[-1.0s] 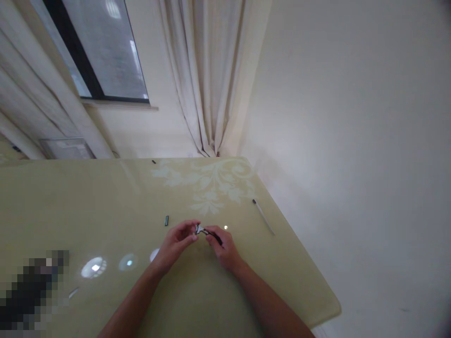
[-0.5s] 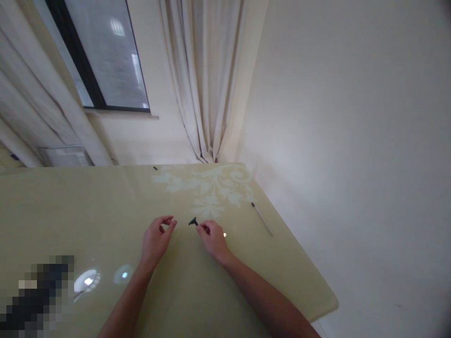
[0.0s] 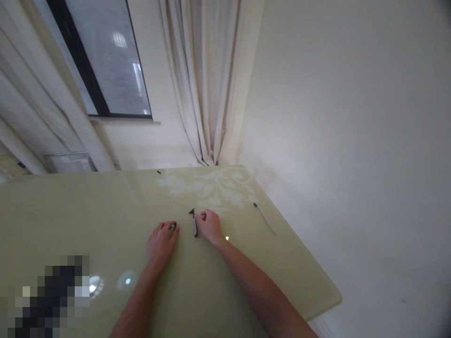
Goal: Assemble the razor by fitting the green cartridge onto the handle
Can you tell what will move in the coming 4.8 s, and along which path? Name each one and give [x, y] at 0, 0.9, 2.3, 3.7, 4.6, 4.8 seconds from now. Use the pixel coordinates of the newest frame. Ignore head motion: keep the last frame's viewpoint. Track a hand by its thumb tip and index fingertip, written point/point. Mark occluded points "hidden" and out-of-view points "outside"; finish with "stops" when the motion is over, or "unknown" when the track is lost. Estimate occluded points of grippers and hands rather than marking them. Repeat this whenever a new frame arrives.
black and silver razor handle: [195, 225] [186, 225] [189, 227] [219, 240] [233, 224] [246, 216]
green razor cartridge: [191, 211] [182, 212] [186, 213] [208, 236] [214, 229] [232, 217]
beige toothbrush with dark bristles: [265, 218] [212, 220] [204, 222] stops
left hand: [175, 226]/[174, 223] [190, 231]/[186, 240] [192, 232]/[186, 242] [211, 241]/[212, 230] [217, 236]/[213, 225] [233, 224]/[230, 214]
right hand: [197, 215]/[200, 216] [211, 225]/[208, 220] [207, 240]/[205, 235] [216, 232]/[213, 246] [232, 215]/[230, 228] [246, 207]/[241, 217]

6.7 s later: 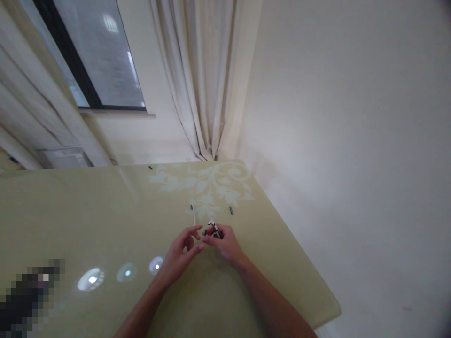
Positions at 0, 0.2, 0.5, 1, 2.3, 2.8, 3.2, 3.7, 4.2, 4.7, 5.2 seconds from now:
black and silver razor handle: [216, 232] [217, 235] [213, 240] [211, 235] [211, 244] [212, 245] [211, 246] [211, 248] [210, 246] [210, 244] [234, 212]
green razor cartridge: [203, 233] [205, 235] [202, 239] [194, 232] [194, 239] [194, 239] [194, 242] [193, 241] [192, 242] [193, 240] [223, 203]
left hand: [202, 243]/[202, 227] [203, 237]/[206, 233] [205, 237]/[207, 232] [197, 232]/[197, 218] [199, 240]/[199, 225] [198, 241]/[197, 227] [199, 244]/[197, 234] [197, 245]/[196, 232] [197, 246]/[197, 231] [196, 245]/[197, 231] [201, 242]/[200, 224]
right hand: [201, 239]/[206, 237] [202, 237]/[207, 237] [202, 241]/[203, 238] [205, 233]/[202, 228] [205, 240]/[199, 236] [204, 242]/[198, 236] [203, 244]/[197, 239] [203, 244]/[196, 238] [201, 245]/[195, 244] [201, 243]/[197, 244] [228, 212]/[225, 207]

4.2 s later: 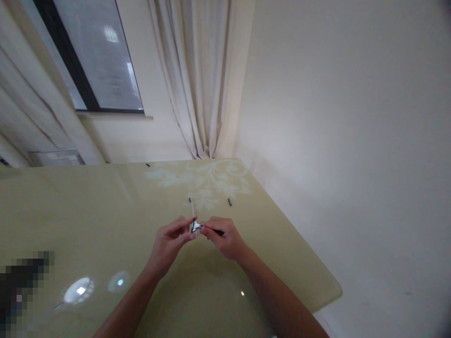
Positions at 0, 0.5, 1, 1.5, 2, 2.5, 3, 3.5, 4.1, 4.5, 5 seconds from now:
black and silver razor handle: [210, 229] [210, 227] [232, 202] [240, 203] [240, 206] stops
green razor cartridge: [230, 202] [230, 202] [230, 202] [230, 202] [230, 202] [225, 202] [192, 231] [195, 232] [200, 241] [197, 241] [191, 232]
green razor cartridge: [192, 226] [192, 224] [221, 194] [234, 195] stops
beige toothbrush with dark bristles: [193, 212] [193, 212] [193, 212] [187, 221] [217, 206] [250, 193] [213, 212] [204, 219] [205, 221] [201, 225] [204, 221]
left hand: [196, 233]/[196, 220] [195, 232]/[196, 219] [200, 235]/[198, 217] [192, 231]/[185, 233] [212, 219]/[208, 229] [227, 204]/[224, 198] [194, 233]/[192, 224] [198, 238]/[195, 226] [198, 243]/[196, 242] [199, 246]/[200, 232] [193, 238]/[190, 225]
right hand: [200, 231]/[194, 232] [200, 229]/[196, 232] [227, 203]/[223, 199] [237, 202]/[238, 202] [219, 200]/[213, 209] [247, 191]/[237, 196] [203, 216]/[202, 223] [197, 228]/[198, 235] [195, 234]/[203, 240] [192, 240]/[196, 245] [206, 219]/[197, 230]

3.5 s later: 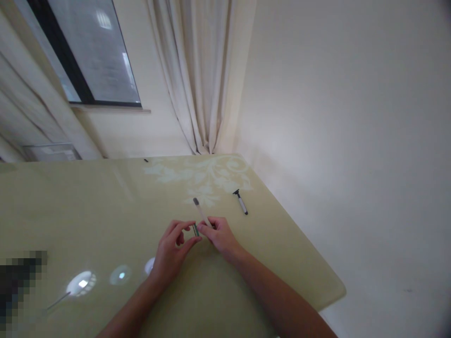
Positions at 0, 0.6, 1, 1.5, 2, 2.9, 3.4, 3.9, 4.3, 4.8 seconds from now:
green razor cartridge: [195, 230] [200, 240] [197, 239] [191, 230] [183, 225] stops
beige toothbrush with dark bristles: [205, 218] [206, 220] [202, 224] [205, 219] [200, 227] [200, 227] [202, 224] [203, 220] [203, 223] [199, 228]
left hand: [199, 236]/[195, 224] [199, 241]/[197, 240] [200, 244]/[200, 230] [193, 236]/[190, 223] [186, 231]/[182, 218] stops
right hand: [197, 226]/[199, 232] [196, 232]/[204, 238] [193, 238]/[197, 243] [207, 217]/[198, 228] [206, 226]/[201, 225] [205, 229]/[200, 229] [206, 226]/[200, 225] [206, 224]/[201, 221] [206, 226]/[201, 222] [204, 228]/[199, 224]

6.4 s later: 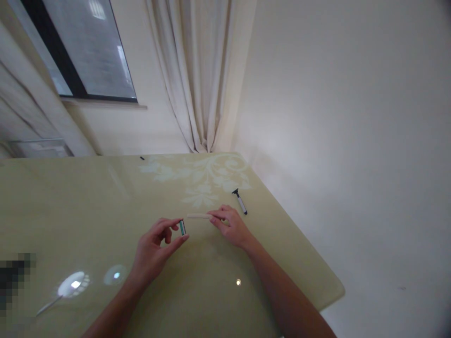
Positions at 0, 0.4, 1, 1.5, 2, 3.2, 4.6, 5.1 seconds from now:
beige toothbrush with dark bristles: [206, 216] [200, 226] [200, 227] [201, 226] [206, 218] [203, 222] [204, 220] [207, 218]

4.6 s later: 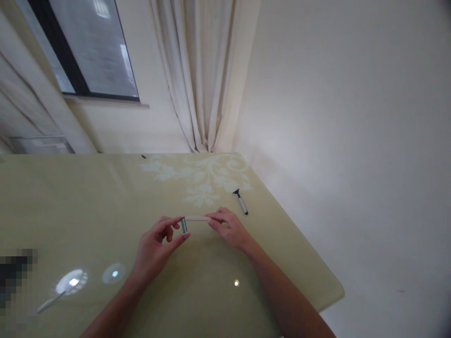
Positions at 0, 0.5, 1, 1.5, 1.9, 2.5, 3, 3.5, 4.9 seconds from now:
beige toothbrush with dark bristles: [205, 219] [208, 217] [203, 222] [202, 226] [207, 220] [208, 218] [204, 221] [201, 223] [222, 202]
right hand: [206, 222]/[201, 218] [207, 222]/[202, 218] [205, 225]/[200, 219] [206, 225]/[200, 220] [207, 223]/[202, 219] [208, 221]/[202, 218] [206, 222]/[200, 218] [205, 222]/[199, 219] [222, 204]/[219, 206]

